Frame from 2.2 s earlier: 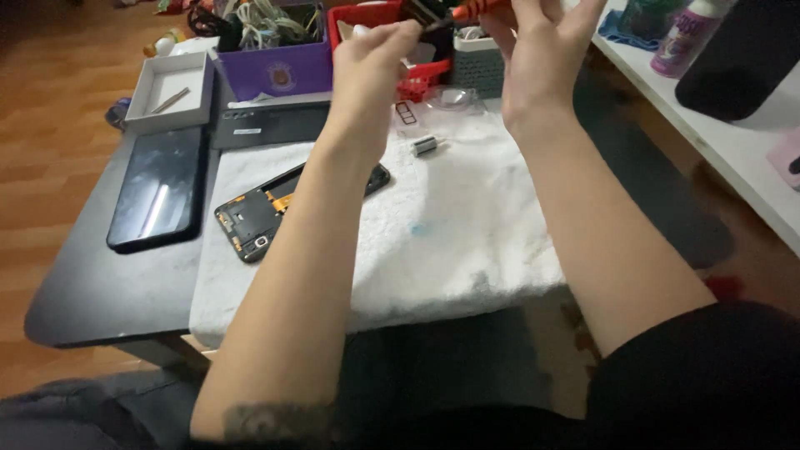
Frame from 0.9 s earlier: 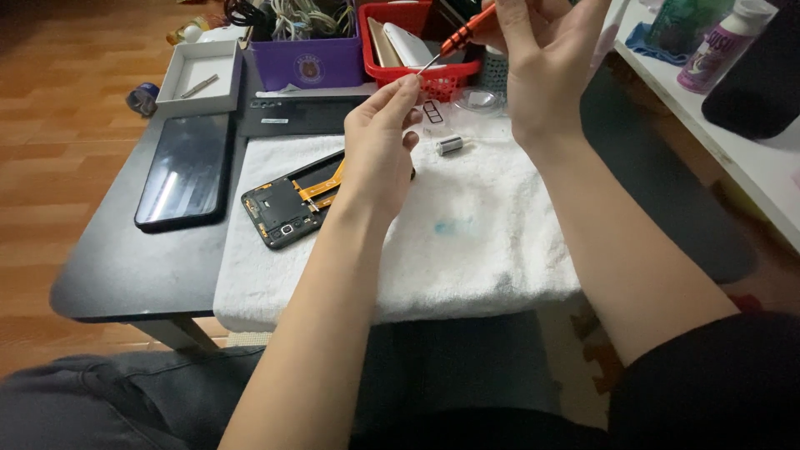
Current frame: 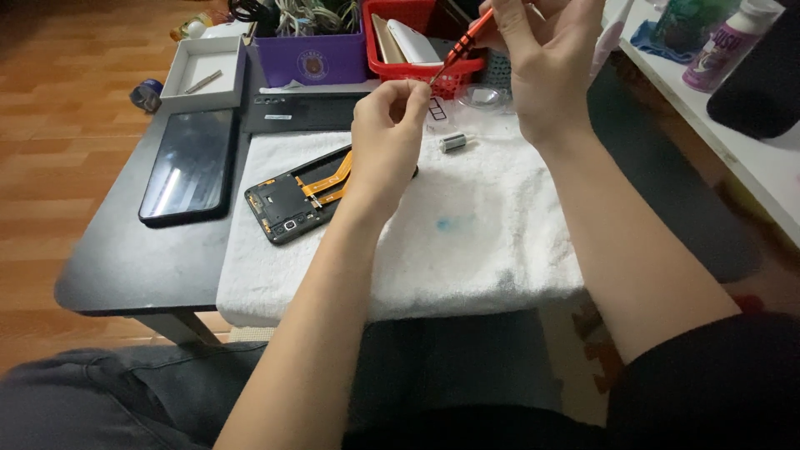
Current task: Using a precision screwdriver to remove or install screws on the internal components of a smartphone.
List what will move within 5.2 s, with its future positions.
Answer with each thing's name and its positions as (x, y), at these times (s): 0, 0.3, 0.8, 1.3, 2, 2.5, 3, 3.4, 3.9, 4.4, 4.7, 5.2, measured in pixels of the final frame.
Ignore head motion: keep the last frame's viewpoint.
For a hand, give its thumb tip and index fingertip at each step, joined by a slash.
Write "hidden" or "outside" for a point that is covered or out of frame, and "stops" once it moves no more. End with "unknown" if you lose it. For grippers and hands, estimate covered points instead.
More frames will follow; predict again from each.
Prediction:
red precision screwdriver: (468, 40) (464, 45) (448, 63) (429, 91) (425, 95) (418, 101) (412, 97) (419, 98) (413, 95) (421, 99) stops
left hand: (424, 84)/(433, 94) (422, 102)/(421, 114) (416, 189)/(353, 107) (401, 182)/(365, 151) (401, 183)/(374, 152) stops
right hand: (498, 1)/outside (485, 2)/outside (446, 41)/outside (421, 73)/(436, 25) (415, 80)/(429, 36) (414, 94)/(421, 46) (412, 85)/(413, 44) (411, 86)/(423, 43) (412, 99)/(408, 34) (403, 107)/(423, 44) (417, 96)/(413, 39) (406, 112)/(419, 46)

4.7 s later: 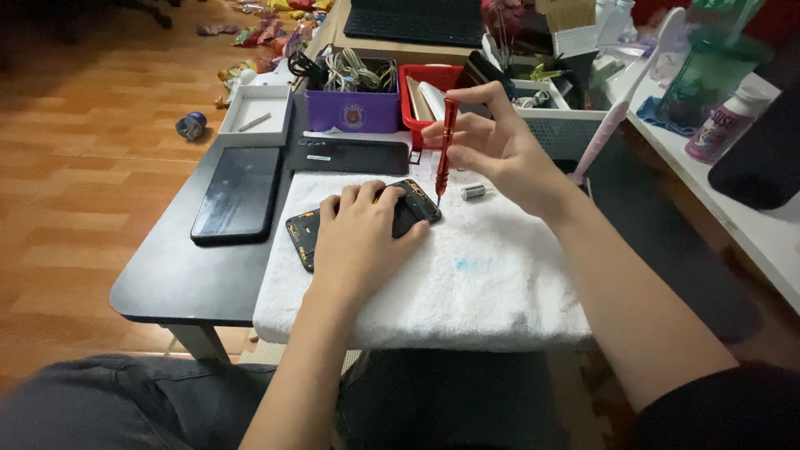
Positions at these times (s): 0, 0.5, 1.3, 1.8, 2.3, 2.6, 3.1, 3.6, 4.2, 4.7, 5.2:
right hand: (447, 151)/(448, 105) (437, 163)/(453, 111) (438, 158)/(456, 109) (453, 152)/(464, 114) (436, 164)/(460, 113) (451, 150)/(465, 114) (436, 165)/(456, 115) (445, 157)/(460, 114) (447, 154)/(452, 116) (442, 163)/(456, 108) (444, 158)/(452, 116)

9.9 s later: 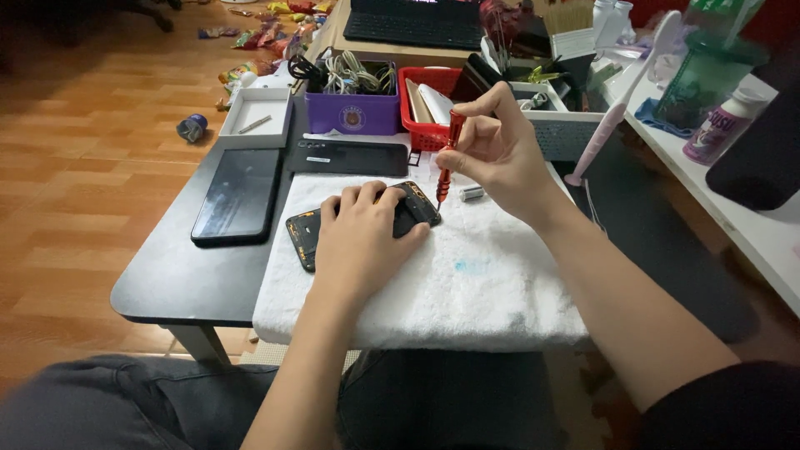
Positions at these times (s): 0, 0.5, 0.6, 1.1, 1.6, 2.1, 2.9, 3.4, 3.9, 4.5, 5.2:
right hand: (437, 159)/(457, 114) (438, 158)/(460, 112) (436, 158)/(459, 112) (434, 161)/(459, 113) (433, 160)/(460, 112) (438, 151)/(462, 115) (439, 144)/(460, 110) (445, 143)/(465, 103) (441, 145)/(476, 115) (446, 147)/(479, 113) (450, 145)/(483, 113)

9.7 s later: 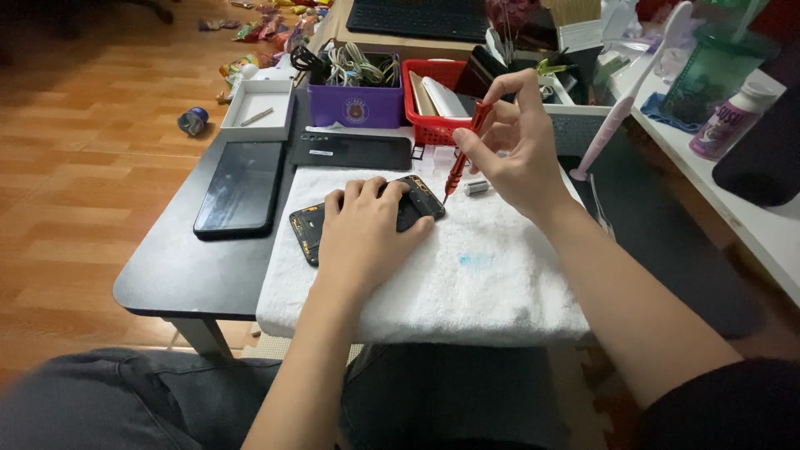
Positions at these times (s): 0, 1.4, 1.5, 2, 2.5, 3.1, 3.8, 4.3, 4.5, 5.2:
red precision screwdriver: (464, 151) (463, 151) (463, 152) (464, 152) (463, 151) (500, 115) (516, 106) (513, 105) (511, 107) (507, 110)
opened black smartphone with orange flex cables: (366, 220) (367, 220) (367, 219) (367, 219) (367, 220) (366, 211) (359, 195) (351, 168) (360, 194) (363, 202)
left hand: (429, 218)/(404, 189) (430, 218)/(405, 189) (431, 218)/(406, 190) (430, 218)/(405, 188) (430, 218)/(405, 189) (431, 220)/(398, 153) (408, 177)/(398, 165) (304, 149)/(288, 150) (311, 178)/(288, 172) (312, 199)/(285, 177)
right hand: (454, 139)/(488, 105) (453, 138)/(484, 103) (452, 139)/(482, 102) (455, 138)/(488, 103) (455, 137)/(485, 104) (496, 95)/(543, 77) (515, 81)/(570, 64) (513, 82)/(563, 68) (510, 85)/(561, 68) (501, 90)/(554, 67)

